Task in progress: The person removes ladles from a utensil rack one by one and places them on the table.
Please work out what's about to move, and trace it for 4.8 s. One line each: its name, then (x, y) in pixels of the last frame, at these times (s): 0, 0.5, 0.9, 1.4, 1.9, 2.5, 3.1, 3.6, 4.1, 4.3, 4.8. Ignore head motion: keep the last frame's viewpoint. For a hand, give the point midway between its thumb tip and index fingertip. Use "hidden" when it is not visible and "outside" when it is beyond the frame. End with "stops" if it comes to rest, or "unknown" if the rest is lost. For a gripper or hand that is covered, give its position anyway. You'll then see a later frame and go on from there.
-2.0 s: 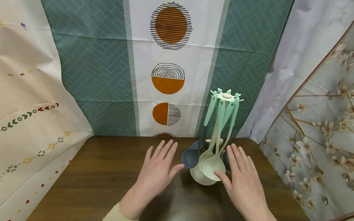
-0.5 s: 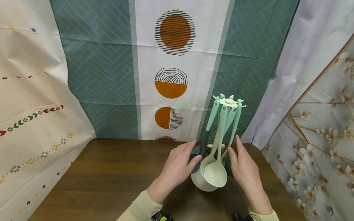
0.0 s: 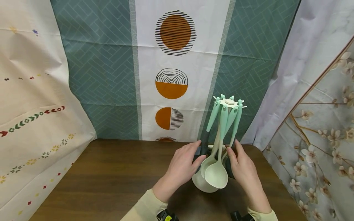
dark gray ladle with mint handle: (206, 140) (206, 140) (206, 139) (205, 139) (205, 140) (205, 140) (205, 140) (203, 139) (198, 138) (197, 138) (188, 138)
left hand: (201, 150) (203, 149) (202, 148) (201, 149) (201, 151) (201, 154) (200, 154) (200, 153) (197, 153) (196, 153) (187, 153)
right hand: (230, 144) (230, 145) (229, 147) (227, 149) (227, 150) stops

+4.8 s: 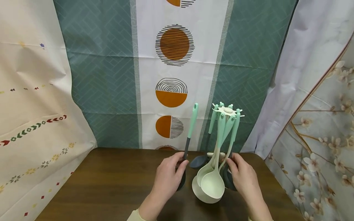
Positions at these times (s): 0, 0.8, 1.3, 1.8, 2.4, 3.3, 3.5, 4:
dark gray ladle with mint handle: (187, 145) (171, 149) (163, 153) (158, 157) (151, 159) (137, 164) (133, 165) (126, 167)
left hand: (186, 160) (168, 163) (158, 168) (151, 172) (142, 174) (128, 178) (124, 178) (117, 180)

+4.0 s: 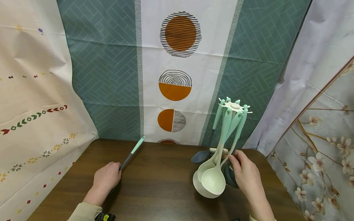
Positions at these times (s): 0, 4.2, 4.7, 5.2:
dark gray ladle with mint handle: (128, 160) (82, 170) (81, 171) (84, 171)
left hand: (118, 172) (76, 182) (81, 169) (88, 157)

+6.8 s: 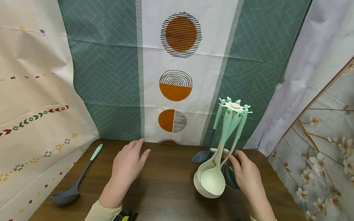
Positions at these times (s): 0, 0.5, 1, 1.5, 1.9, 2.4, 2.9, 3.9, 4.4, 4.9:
left hand: (144, 146) (160, 148) (176, 150) (192, 153) (202, 154) (212, 155) (217, 157) (217, 162) stops

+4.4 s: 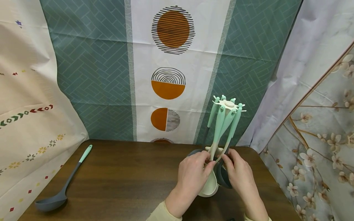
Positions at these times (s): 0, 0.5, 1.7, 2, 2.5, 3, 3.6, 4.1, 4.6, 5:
cream ladle with mint handle: (213, 150) (213, 150) (209, 147) (208, 146) (206, 145) (202, 144) (194, 143) (185, 143) (175, 143) (170, 143)
left hand: (212, 162) (211, 162) (207, 159) (206, 158) (204, 157) (202, 156) (193, 155) (184, 154) (174, 154) (168, 154)

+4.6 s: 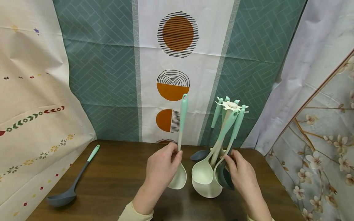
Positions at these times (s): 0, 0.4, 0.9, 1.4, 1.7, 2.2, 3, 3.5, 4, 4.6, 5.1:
cream ladle with mint handle: (179, 143) (174, 144) (167, 146) (158, 148) (153, 150) (149, 154) (139, 157) (133, 160) (127, 162) (122, 163) (118, 164)
left hand: (178, 153) (173, 153) (165, 155) (155, 157) (150, 159) (146, 161) (136, 164) (130, 166) (124, 167) (118, 168) (114, 169)

